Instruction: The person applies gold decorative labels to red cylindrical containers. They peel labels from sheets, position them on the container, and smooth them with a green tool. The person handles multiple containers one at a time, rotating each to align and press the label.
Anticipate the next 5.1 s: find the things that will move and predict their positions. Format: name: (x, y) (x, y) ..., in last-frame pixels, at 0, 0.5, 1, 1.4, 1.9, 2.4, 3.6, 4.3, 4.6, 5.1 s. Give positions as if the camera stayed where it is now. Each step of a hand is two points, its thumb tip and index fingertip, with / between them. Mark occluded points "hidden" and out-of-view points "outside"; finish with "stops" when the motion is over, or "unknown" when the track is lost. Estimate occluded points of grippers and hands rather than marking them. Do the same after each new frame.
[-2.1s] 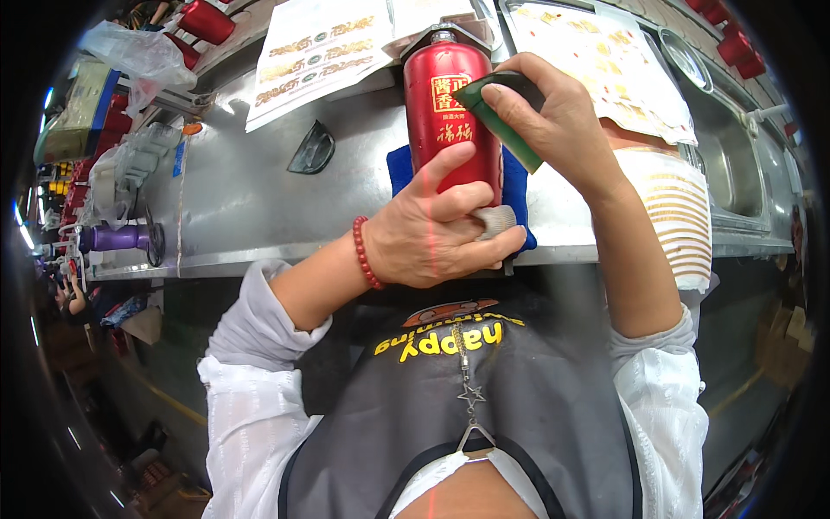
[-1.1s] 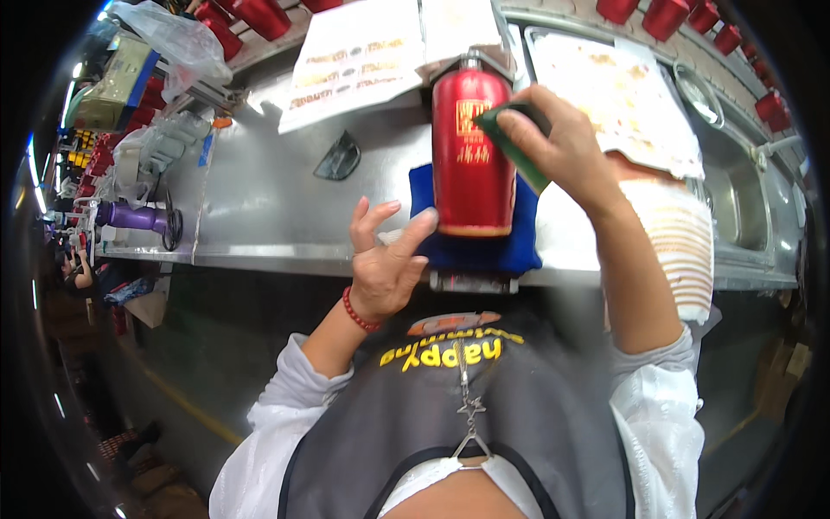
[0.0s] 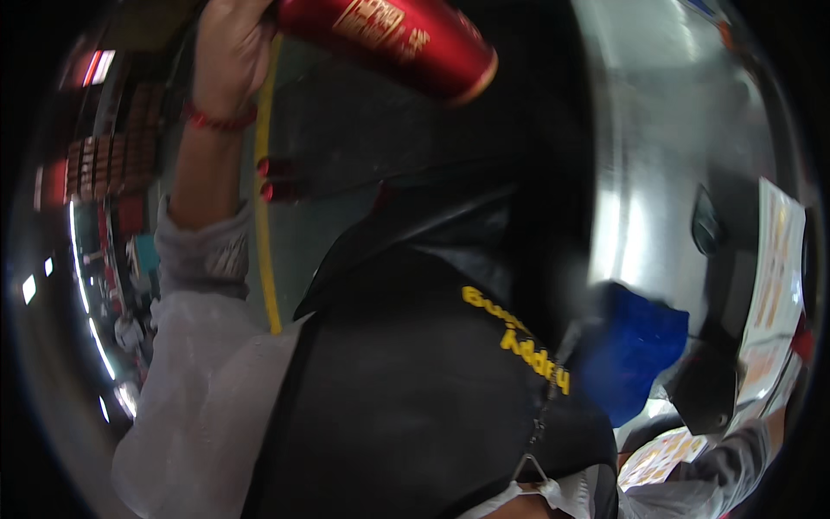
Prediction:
red bottle with gold lettering: (389, 39) (276, 155) (298, 201) (298, 193) hidden hidden hidden hidden hidden hidden
red embossed bottle: hidden hidden hidden hidden (683, 453) (659, 384) (663, 404) (657, 368) (658, 363) (660, 360)
left hand: outside (261, 147)/(254, 154) (289, 199)/(283, 212) (295, 190)/(283, 200) (641, 224)/(694, 198) (707, 405)/(698, 386) (588, 414)/(694, 389) (577, 390)/(693, 355) (583, 383)/(695, 349) (583, 385)/(695, 338)

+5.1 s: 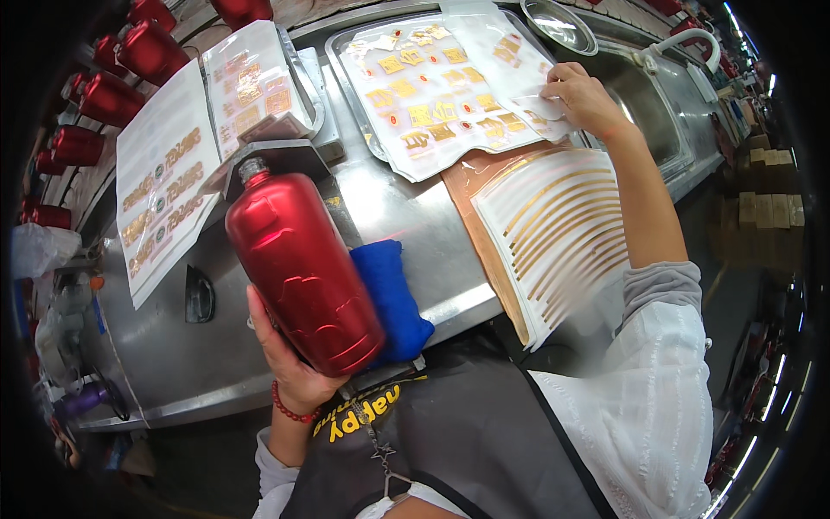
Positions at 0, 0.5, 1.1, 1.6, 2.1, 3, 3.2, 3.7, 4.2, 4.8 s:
red embossed bottle: (303, 270) (304, 268) (304, 297) (304, 297) (304, 297) (305, 271) stops
gold Chinese character label: (549, 73) (572, 77) (429, 132) (342, 228) (327, 240) (310, 254) stops
left hand: (362, 355)/(247, 288) (361, 360)/(243, 284) (306, 334)/(239, 229) (321, 252)/(315, 243) (347, 361)/(258, 294) (291, 307)/(245, 232) (315, 291)/(249, 223) (303, 284)/(250, 219) stops
right hand: (565, 96)/(552, 94) (575, 93)/(581, 99) (490, 115)/(496, 112) (384, 255)/(363, 184) (442, 37)/(451, 37) (284, 203)/(303, 184) (279, 210)/(299, 186) (275, 210)/(296, 184) (280, 206)/(303, 183) (306, 204)/(302, 140)

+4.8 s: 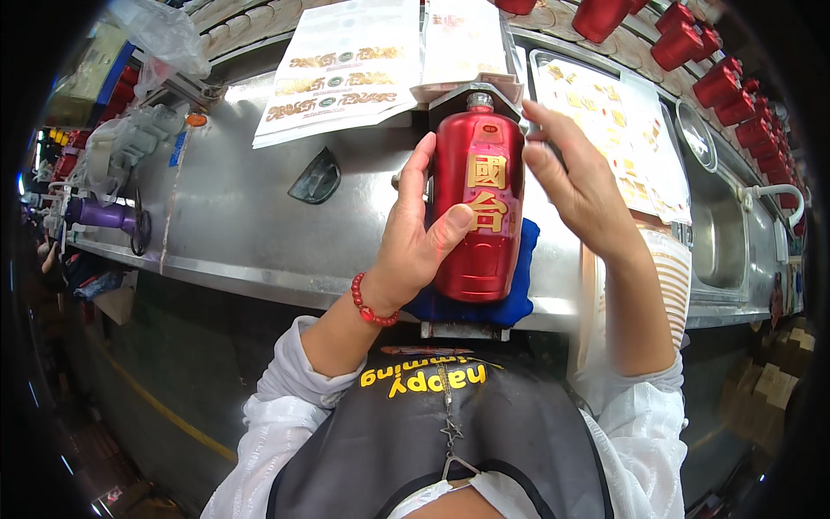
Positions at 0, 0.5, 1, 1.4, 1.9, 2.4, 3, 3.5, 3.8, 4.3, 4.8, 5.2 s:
green scraper tool: hidden hidden hidden hidden hidden hidden hidden hidden (568, 164) (504, 103) (563, 135) (560, 164)
left hand: (475, 210)/(435, 139) (474, 204)/(436, 140) (485, 193)/(442, 126) (486, 200)/(441, 128) (477, 137)/(455, 112) (479, 122)/(460, 118) (482, 135)/(464, 118) (482, 185)/(485, 138) (493, 206)/(512, 163) (488, 206)/(505, 165) (488, 127)/(487, 101) (483, 128)/(486, 107)
right hand: (521, 151)/(525, 109) (498, 220)/(527, 140) (496, 221)/(527, 141) (495, 221)/(526, 142) (494, 222)/(527, 143) (494, 222)/(528, 141) (494, 223)/(529, 141) (494, 223)/(529, 139) (543, 168)/(552, 113) (486, 98)/(477, 84) (553, 119)/(552, 107) (551, 145)/(544, 135)

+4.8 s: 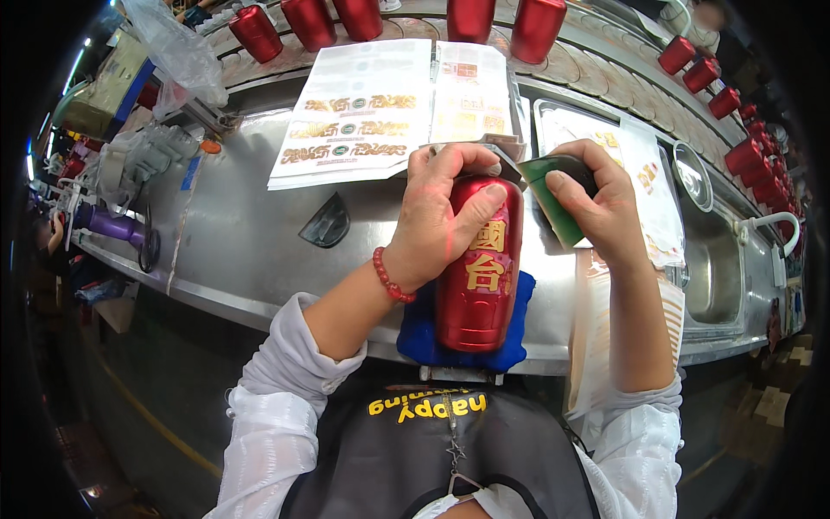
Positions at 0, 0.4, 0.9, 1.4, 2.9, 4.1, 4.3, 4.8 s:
green scraper tool: (558, 195) (554, 222) (558, 216) (464, 228) (505, 275) hidden hidden hidden
long gold band label with green emblem: (359, 104) (359, 104) (359, 104) (359, 104) (359, 104) (367, 91) (391, 82) (399, 66)
left hand: (488, 189)/(488, 162) (483, 188)/(486, 167) (493, 191)/(489, 165) (432, 216)/(427, 174) (477, 344)/(442, 253) (477, 370)/(505, 325) (478, 370)/(506, 330) (472, 366)/(500, 329)
right hand: (548, 180)/(549, 166) (546, 205)/(540, 194) (551, 201)/(551, 187) (499, 242)/(486, 230) (492, 313)/(494, 305) (451, 68)/(420, 75) (441, 57)/(448, 47) (429, 37)/(438, 34)

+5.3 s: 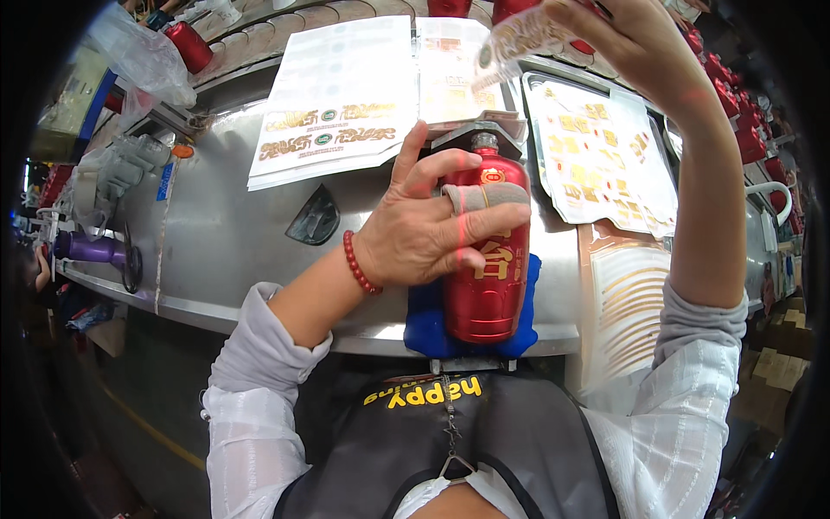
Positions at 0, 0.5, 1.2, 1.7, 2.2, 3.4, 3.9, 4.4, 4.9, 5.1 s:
green scraper tool: hidden hidden hidden (595, 304) hidden (556, 246) (552, 244) (562, 277) (537, 278) (537, 278)
gold Chinese character label: (494, 240) (487, 225) (490, 250) (490, 250) (490, 250) (492, 246) (490, 234) (489, 231) (489, 223) (488, 224)
long gold band label with green emblem: (499, 49) (656, 173) (498, 385) (486, 347) (484, 299) (486, 308) (484, 307) (484, 298) (488, 290) (487, 290)
left hand: (493, 275)/(520, 219) (498, 317)/(518, 259) (471, 337)/(457, 323) (437, 329)/(421, 333) (441, 293)/(432, 292) (483, 276)/(510, 223) (497, 229)/(527, 182) (450, 288)/(439, 216) (481, 284)/(435, 203) (481, 285)/(435, 203)
right hand: (542, 9)/(569, 16) (682, 126)/(693, 135) (616, 316)/(642, 299) (572, 317)/(586, 323) (552, 279)/(567, 289) (554, 227)/(556, 220) (552, 226)/(556, 215) (552, 277)/(554, 234) (505, 286)/(525, 226) (505, 287)/(525, 225)

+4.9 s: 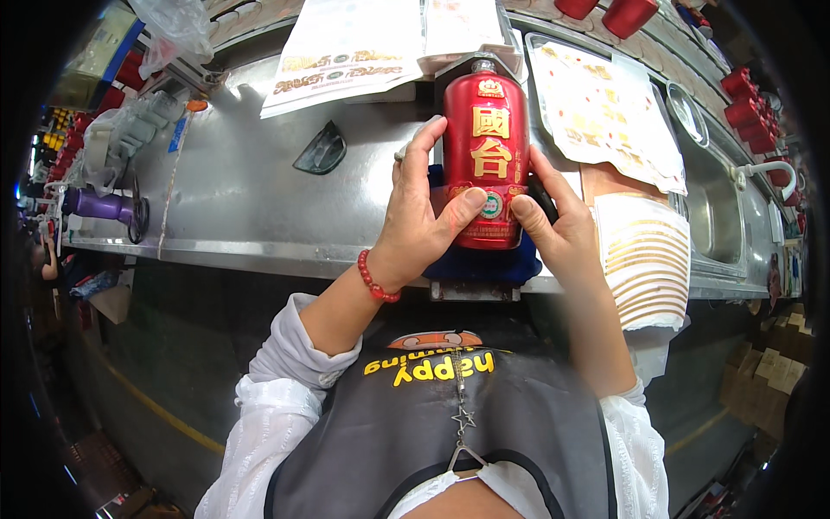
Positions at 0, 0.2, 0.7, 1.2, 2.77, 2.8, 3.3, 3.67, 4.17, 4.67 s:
gold Chinese character label: (490, 138) (489, 138) (490, 139) (491, 139) (491, 138) (491, 138) (506, 140) (509, 139) (510, 140) (519, 138)
long gold band label with green emblem: (490, 205) (489, 205) (490, 205) (491, 204) (490, 203) (489, 202) (507, 206) (509, 205) (512, 205) (521, 202)
left hand: (484, 197)/(439, 125) (483, 197)/(439, 125) (480, 197)/(439, 124) (473, 210)/(440, 123) (467, 235)/(439, 124) (468, 242)/(440, 126) (470, 223)/(446, 132) (471, 196)/(445, 127) (463, 241)/(460, 189) (479, 246)/(472, 185)
right hand: (508, 201)/(528, 153) (508, 203)/(527, 152) (508, 206)/(527, 151) (511, 211)/(527, 154) (510, 226)/(526, 158) (510, 225)/(526, 157) (512, 257)/(508, 208) (516, 254)/(507, 208) (523, 247)/(513, 205) (528, 241)/(516, 203)

